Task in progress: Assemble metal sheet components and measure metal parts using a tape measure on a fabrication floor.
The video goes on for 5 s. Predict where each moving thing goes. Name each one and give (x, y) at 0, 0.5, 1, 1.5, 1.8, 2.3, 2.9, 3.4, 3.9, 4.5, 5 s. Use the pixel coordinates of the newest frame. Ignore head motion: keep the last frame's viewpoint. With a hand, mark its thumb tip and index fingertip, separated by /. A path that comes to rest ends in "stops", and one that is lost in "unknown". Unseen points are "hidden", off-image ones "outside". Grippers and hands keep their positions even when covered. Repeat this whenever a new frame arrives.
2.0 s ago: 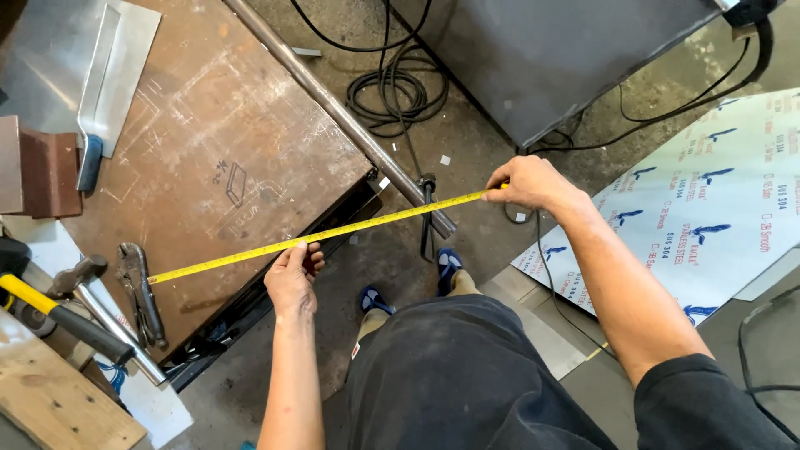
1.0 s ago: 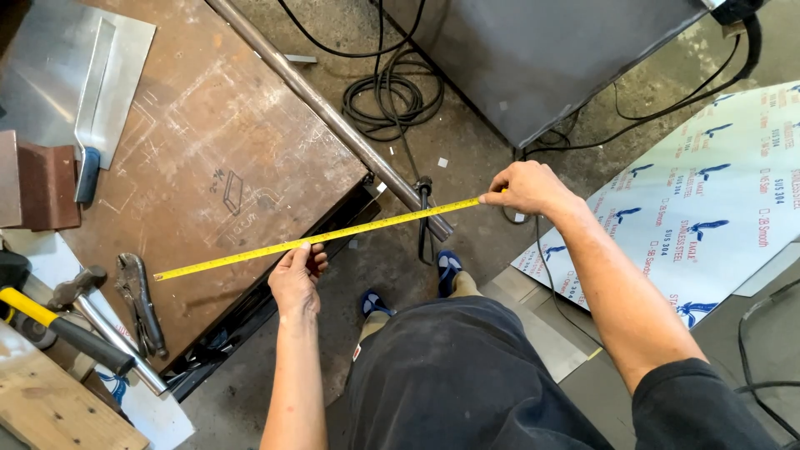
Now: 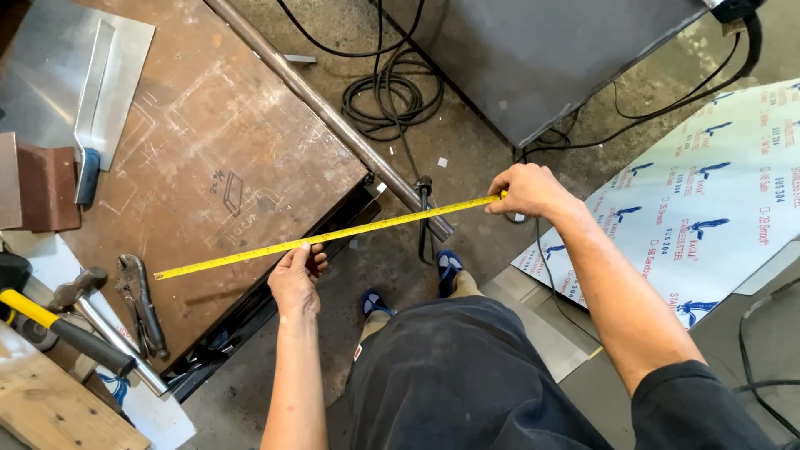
left hand: (303, 244)/(309, 245) (304, 244)/(311, 245) (306, 244)/(313, 243) (311, 243)/(317, 240) (312, 243)/(318, 241) (313, 242)/(320, 240) (311, 243)/(318, 242) (312, 239)/(320, 238) (309, 241)/(315, 233) stops

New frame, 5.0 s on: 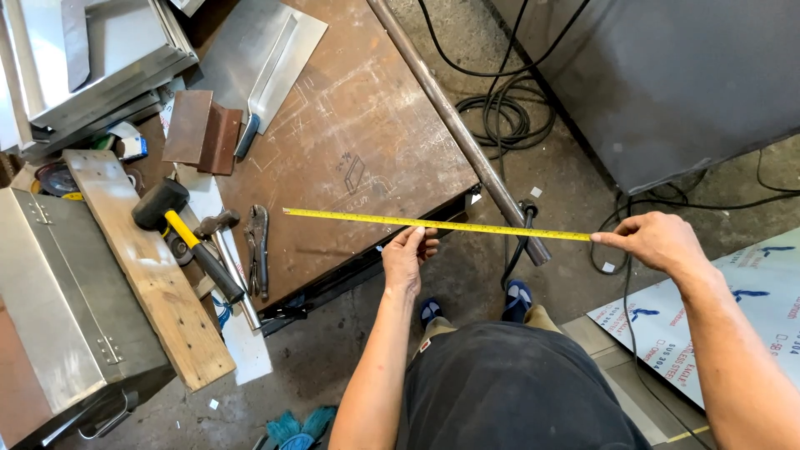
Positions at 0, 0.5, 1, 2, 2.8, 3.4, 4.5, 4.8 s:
yellow tape measure: (616, 235) (618, 236) (615, 236) (613, 234) (611, 237) (611, 245) (572, 258) (467, 255)
left hand: (418, 228)/(424, 226) (420, 229)/(426, 227) (417, 230)/(424, 228) (416, 228)/(423, 227) (416, 228)/(423, 228) (417, 230)/(424, 229) (419, 231)/(427, 231) (445, 254)/(452, 256)
right hand: (595, 242)/(616, 240) (595, 243)/(617, 241) (594, 244)/(613, 241) (590, 240)/(611, 239) (591, 243)/(610, 242) (589, 248)/(609, 248) (556, 260)/(565, 259) (459, 254)/(468, 254)

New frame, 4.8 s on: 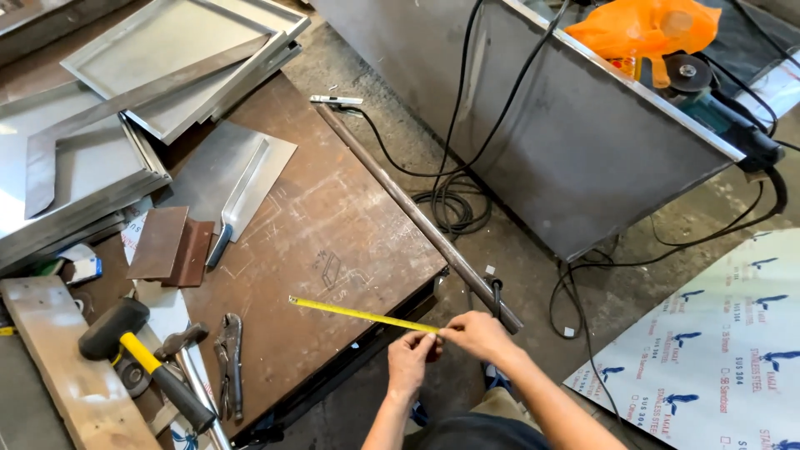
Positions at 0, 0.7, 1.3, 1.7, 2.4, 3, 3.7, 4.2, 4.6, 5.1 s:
yellow tape measure: (450, 331) (439, 318) (408, 258) (407, 255) (421, 229) stops
left hand: (429, 333)/(435, 335) (298, 348)/(282, 342) (300, 314)/(272, 312) (306, 301)/(286, 300) (309, 265)/(318, 266) (314, 264)/(320, 266) stops
right hand: (443, 332)/(450, 330) (423, 322)/(434, 323) (396, 260)/(411, 261) (395, 257)/(406, 259) (414, 237)/(425, 234) stops

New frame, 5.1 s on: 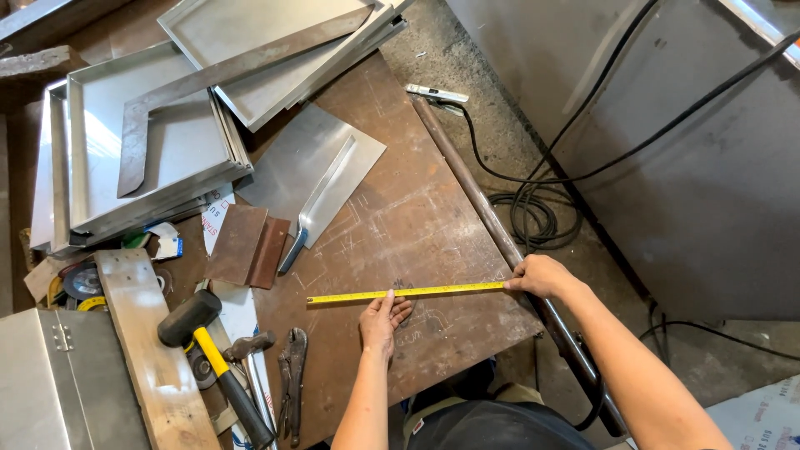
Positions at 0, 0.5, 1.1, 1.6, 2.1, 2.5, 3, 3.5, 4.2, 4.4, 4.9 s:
left hand: (389, 294)/(396, 297) (389, 293)/(395, 296) (390, 292)/(398, 296) (391, 292)/(399, 296) (391, 292)/(399, 297) (392, 293)/(399, 296) (390, 294)/(396, 297) (390, 294)/(395, 297) (392, 296)/(398, 297) (391, 314)/(397, 313) (374, 351)/(375, 353)
right hand: (506, 287)/(517, 283) (507, 288)/(516, 283) (508, 286)/(520, 284) (508, 286)/(520, 286) (509, 287)/(518, 284) (510, 285)/(519, 283) (506, 288)/(516, 283) (506, 289)/(515, 284) (507, 291)/(519, 287) (508, 292)/(523, 285) (487, 288)/(489, 283)

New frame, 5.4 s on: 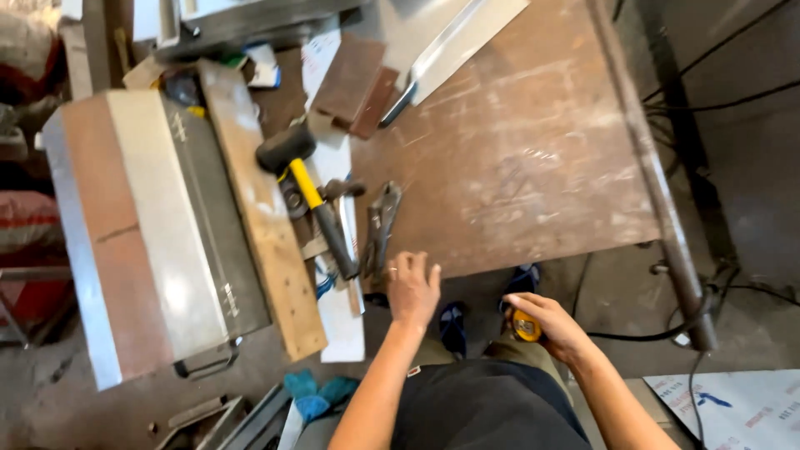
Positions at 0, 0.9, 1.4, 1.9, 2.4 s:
yellow tape measure: (525, 326) (520, 354) (534, 364) (538, 370) (540, 379)
locking pliers: (381, 228) (381, 228) (381, 228) (383, 215) (343, 195)
ball-peen hammer with steel handle: (349, 240) (349, 240) (338, 229) stops
left hand: (440, 270)/(427, 258) (318, 256)/(298, 247) (339, 234)/(329, 226) (394, 234)/(366, 221) (355, 215)/(332, 193)
right hand: (516, 296)/(503, 298) (504, 327)/(499, 331) (519, 333)/(514, 339) (524, 342)/(519, 346) (527, 350)/(523, 353)

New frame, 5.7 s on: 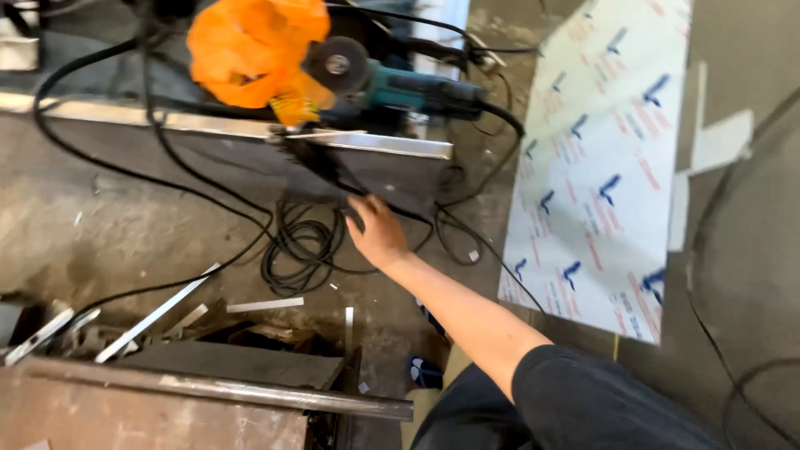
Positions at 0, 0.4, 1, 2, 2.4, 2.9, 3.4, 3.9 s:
large steel sheet with printed film: (600, 162) (600, 162) (620, 194) (607, 146) (602, 121) (604, 106) (595, 92) (605, 101)
right hand: (350, 222)/(356, 205) (534, 389)/(541, 387) (611, 334)/(639, 330) (613, 316)/(614, 312) (582, 316)/(578, 315) (561, 286)/(556, 294) (606, 259)/(629, 262) (596, 251)/(625, 252)

